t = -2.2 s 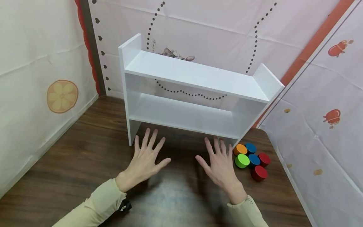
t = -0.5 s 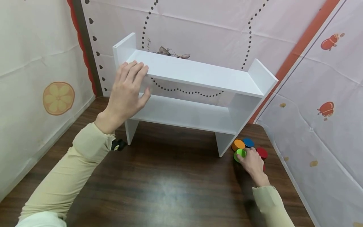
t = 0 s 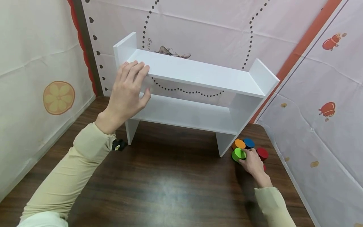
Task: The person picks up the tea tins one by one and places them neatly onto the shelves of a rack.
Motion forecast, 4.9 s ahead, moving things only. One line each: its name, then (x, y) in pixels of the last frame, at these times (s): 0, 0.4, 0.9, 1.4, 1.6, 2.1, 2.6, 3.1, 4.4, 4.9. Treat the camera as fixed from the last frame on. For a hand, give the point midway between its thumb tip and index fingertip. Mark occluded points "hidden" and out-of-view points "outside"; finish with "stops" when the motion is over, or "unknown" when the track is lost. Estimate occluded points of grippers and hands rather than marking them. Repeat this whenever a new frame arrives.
green round tea tin: (239, 154) (237, 155) (238, 153) (239, 150) (238, 148) (224, 139) (210, 123) (201, 96) (177, 64) (177, 65)
right hand: (239, 156) (236, 156) (237, 153) (239, 150) (237, 148) (224, 139) (209, 124) (199, 96) (174, 61) (201, 83)

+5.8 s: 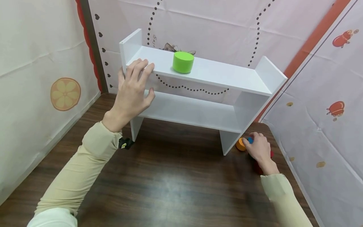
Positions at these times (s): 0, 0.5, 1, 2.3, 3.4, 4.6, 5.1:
orange round tea tin: (241, 144) (241, 144) (241, 144) (253, 132) (259, 125) (238, 83) (228, 70)
right hand: (245, 137) (242, 145) (241, 145) (252, 130) (260, 124) (239, 79) (227, 67)

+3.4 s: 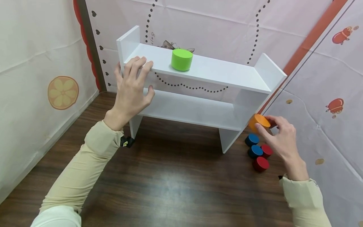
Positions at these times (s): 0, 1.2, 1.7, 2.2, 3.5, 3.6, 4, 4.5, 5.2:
orange round tea tin: (259, 124) (237, 80) (227, 68) (218, 65) (215, 66) stops
right hand: (259, 123) (238, 76) (226, 64) (219, 60) (254, 81) (260, 90) (266, 122) (263, 159) (262, 165)

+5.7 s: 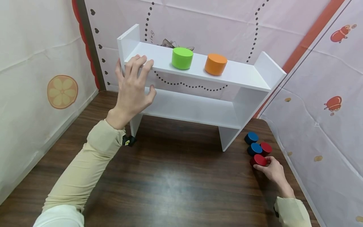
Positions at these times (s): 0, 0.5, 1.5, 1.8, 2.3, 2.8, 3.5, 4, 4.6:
red round tea tin: (259, 161) (256, 157) (254, 135) (254, 129) (250, 113) (250, 86) (245, 68) stops
right hand: (260, 163) (257, 160) (255, 136) (256, 131) (252, 116) (253, 88) (245, 66) (245, 66) (269, 92)

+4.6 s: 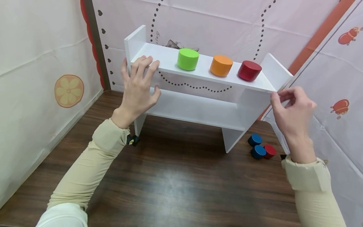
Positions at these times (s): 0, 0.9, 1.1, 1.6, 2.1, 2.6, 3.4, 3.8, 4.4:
blue round tea tin: (258, 152) (258, 152) (259, 151) (255, 149) (253, 149) (249, 148) (240, 139) (228, 127) (207, 115)
right hand: (275, 94) (260, 159) (259, 157) (255, 151) (252, 151) (249, 149) (239, 141) (226, 129) (205, 116)

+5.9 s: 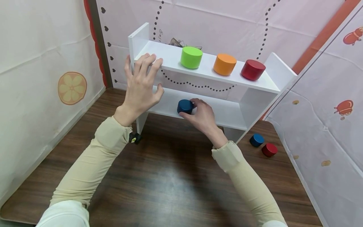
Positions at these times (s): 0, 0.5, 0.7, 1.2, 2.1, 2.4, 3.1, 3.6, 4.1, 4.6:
blue round tea tin: (256, 140) (256, 140) (256, 140) (256, 140) (252, 139) (252, 140) (255, 144) (256, 143) (256, 141) (251, 134)
right hand: (183, 108) (207, 120) (231, 131) (260, 136) (251, 140) (251, 142) (254, 145) (255, 145) (255, 143) (248, 137)

